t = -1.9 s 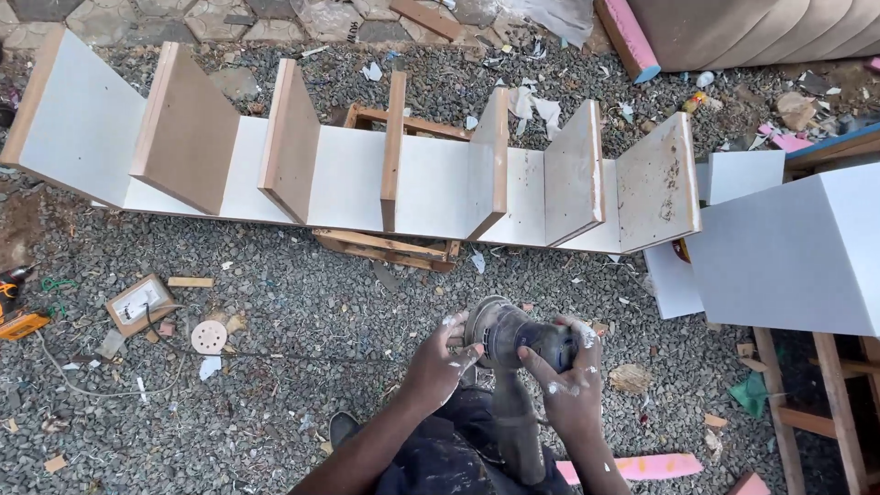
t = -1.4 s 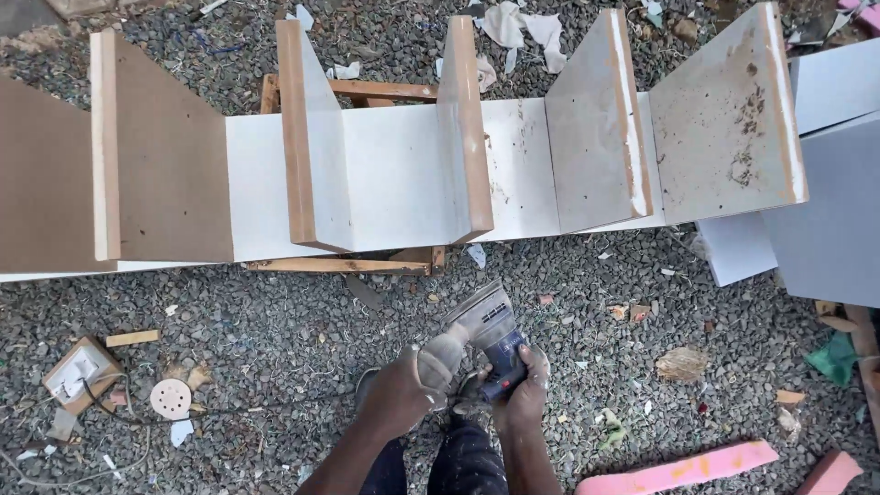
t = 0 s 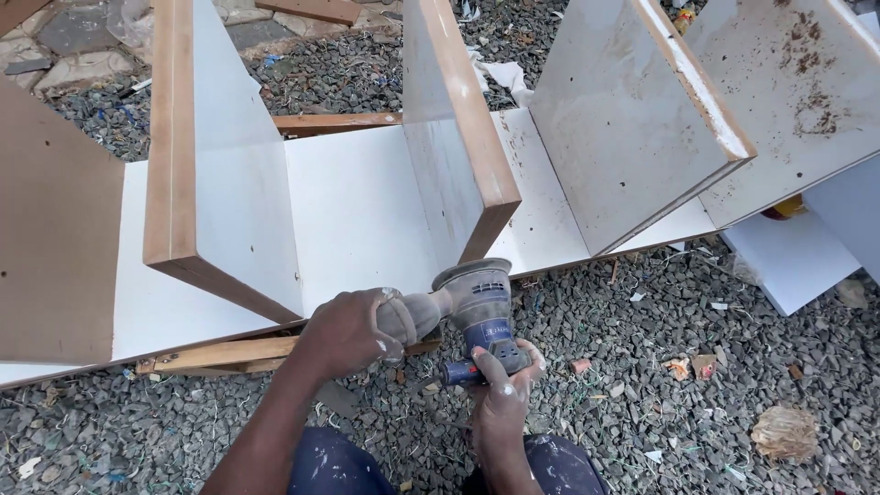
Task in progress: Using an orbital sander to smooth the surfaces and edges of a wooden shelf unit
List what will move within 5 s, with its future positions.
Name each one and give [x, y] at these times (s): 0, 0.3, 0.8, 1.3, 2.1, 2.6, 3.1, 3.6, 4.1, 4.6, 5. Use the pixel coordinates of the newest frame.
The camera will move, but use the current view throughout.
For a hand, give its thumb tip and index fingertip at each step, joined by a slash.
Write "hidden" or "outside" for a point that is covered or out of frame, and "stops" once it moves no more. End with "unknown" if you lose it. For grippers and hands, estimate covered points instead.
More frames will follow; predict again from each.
blue and grey orbital sander: [483, 311] [538, 264] [574, 212] [465, 297] [473, 287] [503, 249] [505, 266] [493, 295] [476, 302] [454, 306] [427, 258]
left hand: [391, 358]/[390, 323] [485, 353]/[486, 349] [532, 328]/[509, 305] [380, 317]/[383, 281] [374, 252]/[404, 219] [371, 234]/[397, 180] [414, 325]/[395, 274] [426, 347]/[406, 305] [412, 348]/[400, 310] [355, 309]/[375, 261] [311, 214]/[314, 151]
right hand: [483, 358]/[515, 339] [568, 302]/[592, 267] [619, 251]/[636, 208] [474, 337]/[464, 330] [453, 310]/[454, 304] [506, 281]/[483, 282] [557, 298]/[540, 278] [526, 306]/[521, 309] [492, 316]/[504, 324] [464, 334]/[453, 333] [398, 282]/[406, 297]

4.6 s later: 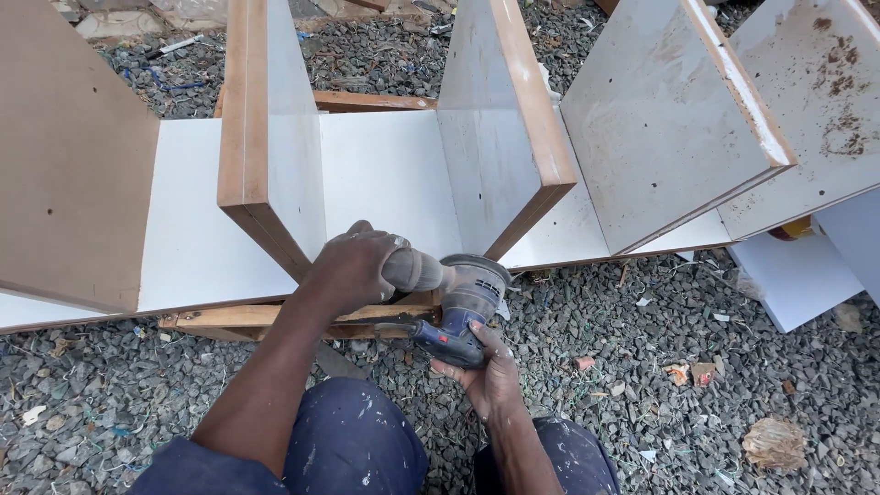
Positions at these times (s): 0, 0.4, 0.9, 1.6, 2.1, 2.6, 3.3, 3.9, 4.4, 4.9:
blue and grey orbital sander: [470, 298] [458, 247] [452, 261] [522, 244] [555, 250] [567, 250] [548, 245] [506, 288] [510, 283] [511, 281]
left hand: [376, 289]/[400, 247] [352, 192]/[365, 132] [423, 246]/[395, 243] [522, 267]/[504, 320] [563, 272]/[575, 270] [579, 276]/[587, 263] [564, 270]/[576, 266] [533, 310]/[511, 335] [536, 304]/[516, 336] [534, 302]/[517, 339]
right hand: [477, 326]/[464, 326] [428, 266]/[432, 282] [428, 268]/[432, 287] [536, 279]/[521, 282] [542, 326]/[600, 284] [546, 323]/[619, 298] [548, 314]/[599, 288] [542, 327]/[530, 329] [539, 328]/[524, 333] [536, 329]/[548, 319]

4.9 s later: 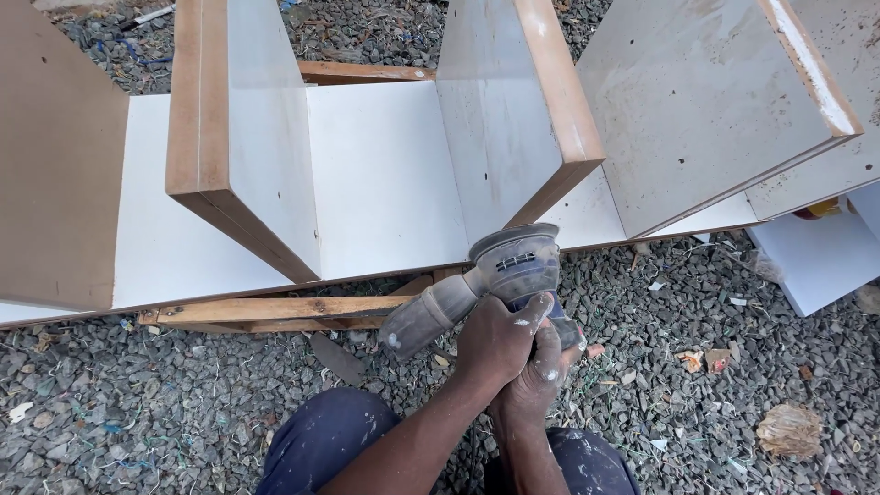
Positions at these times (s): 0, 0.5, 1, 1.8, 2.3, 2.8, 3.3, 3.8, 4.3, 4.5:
blue and grey orbital sander: [521, 274] [536, 264] [541, 260] [580, 242] [592, 230] [554, 254] [549, 297] [680, 192] outside [609, 37]
left hand: [545, 299]/[526, 338] [557, 296]/[548, 328] [562, 291]/[549, 323] [572, 266]/[572, 316] [592, 259]/[598, 303] [578, 274]/[562, 316] [529, 189]/[532, 209] [504, 210]/[523, 255] [465, 36]/[505, 105] outside/[492, 81]
right hand: [547, 330]/[562, 317] [530, 324]/[539, 310] [561, 336]/[580, 303] [587, 334]/[638, 285] [607, 322]/[652, 278] [569, 318]/[590, 297] [587, 311]/[580, 296] [811, 160]/[746, 166] outside outside/[652, 20]

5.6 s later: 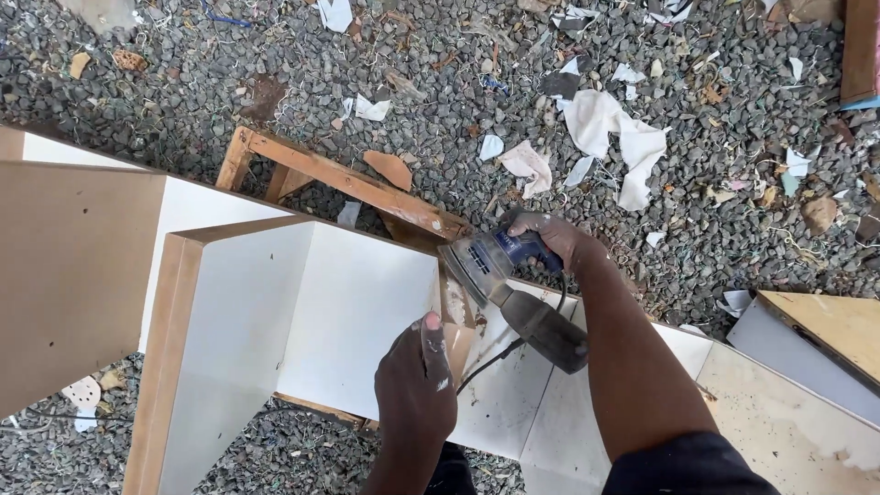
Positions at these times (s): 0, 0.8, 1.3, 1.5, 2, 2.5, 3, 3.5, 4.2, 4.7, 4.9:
blue and grey orbital sander: [488, 260] [487, 249] [469, 243] [476, 244] [430, 259] [491, 248] [484, 253] [504, 271] [497, 276] [490, 280] [508, 277]
left hand: [444, 340]/[434, 311] [474, 344]/[474, 343] [529, 397]/[472, 343] [532, 396]/[473, 343] [535, 392]/[478, 343] [544, 397]/[481, 340] [531, 383]/[476, 339] [533, 382]/[479, 340] [532, 375]/[499, 355] [536, 380]/[501, 362] [536, 378]/[481, 336]
right hand: [517, 230]/[502, 225] [491, 210]/[484, 199] [472, 207]/[463, 203] [481, 206]/[471, 198] [434, 235]/[414, 195] [495, 210]/[485, 210] [494, 209]/[484, 205] [519, 227]/[498, 211] [520, 228]/[498, 204] [513, 233]/[491, 205] [526, 234]/[509, 214]

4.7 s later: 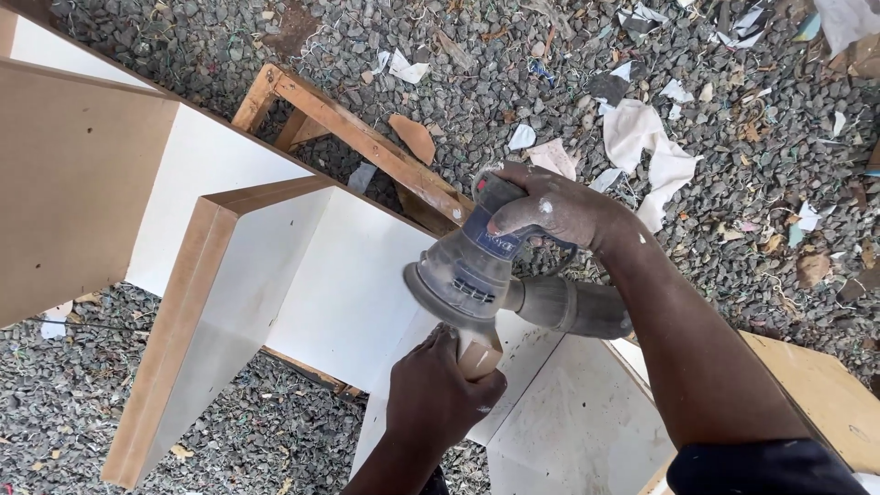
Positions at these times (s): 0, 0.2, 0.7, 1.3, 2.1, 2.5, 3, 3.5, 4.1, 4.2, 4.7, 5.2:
blue and grey orbital sander: [467, 269] [486, 269] [489, 254] [475, 242] [456, 237] [442, 238] [445, 271] [464, 238] [495, 315] [494, 318] outside [345, 436]
left hand: [493, 379]/[462, 355] [494, 377]/[446, 324] [491, 368]/[443, 314] [485, 358]/[455, 347] [488, 359]/[456, 344] [487, 354]/[461, 348] [451, 393]/[423, 384] [497, 433]/[440, 374] [476, 413]/[448, 384] [471, 417]/[440, 365] [288, 435]/[353, 421] [205, 485]/[290, 456]
right hand: [502, 226]/[484, 192] [515, 229]/[501, 204] [513, 210]/[493, 197] [478, 201]/[476, 196] [430, 207]/[439, 192] [411, 213]/[414, 199] [408, 237]/[407, 193] [438, 208]/[439, 182] [496, 303]/[486, 234] [511, 318]/[507, 229] outside [337, 465]/[377, 387]

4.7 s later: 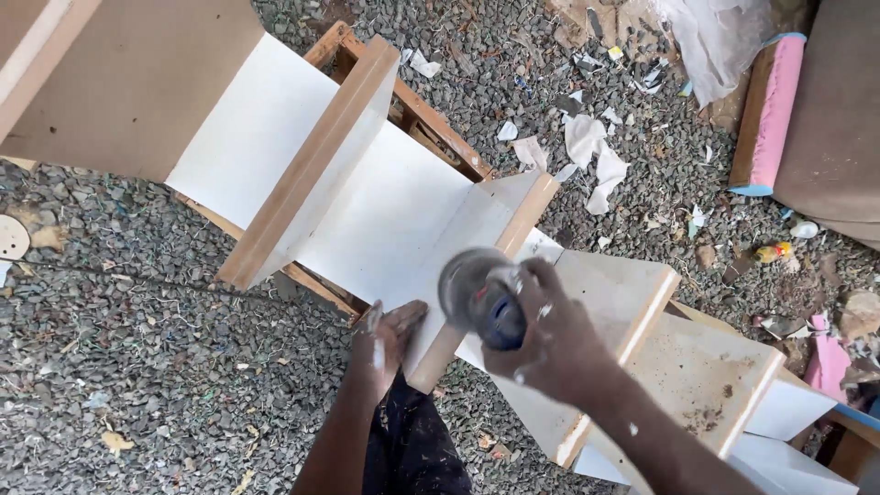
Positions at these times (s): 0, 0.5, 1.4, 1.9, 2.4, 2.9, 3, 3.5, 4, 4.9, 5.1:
blue and grey orbital sander: [484, 296] [498, 209] outside [622, 382] [607, 420] [591, 440] [595, 432] [589, 399] [509, 443] [473, 460] [530, 418]
left hand: [375, 304]/[421, 305] [313, 329]/[369, 329] outside [473, 389]/[462, 370] [466, 403]/[471, 397] [452, 414]/[479, 405] [452, 416]/[480, 404] [431, 417]/[461, 401] [442, 465]/[468, 401] [458, 470]/[473, 431] [521, 415]/[530, 372]
right hand: [492, 350]/[506, 274] [491, 229]/[533, 161] outside [609, 394]/[667, 373] [600, 440]/[659, 412] [593, 467]/[640, 447] [591, 461]/[644, 437] [593, 414]/[636, 387] [533, 492]/[519, 418] outside [549, 457]/[512, 466]

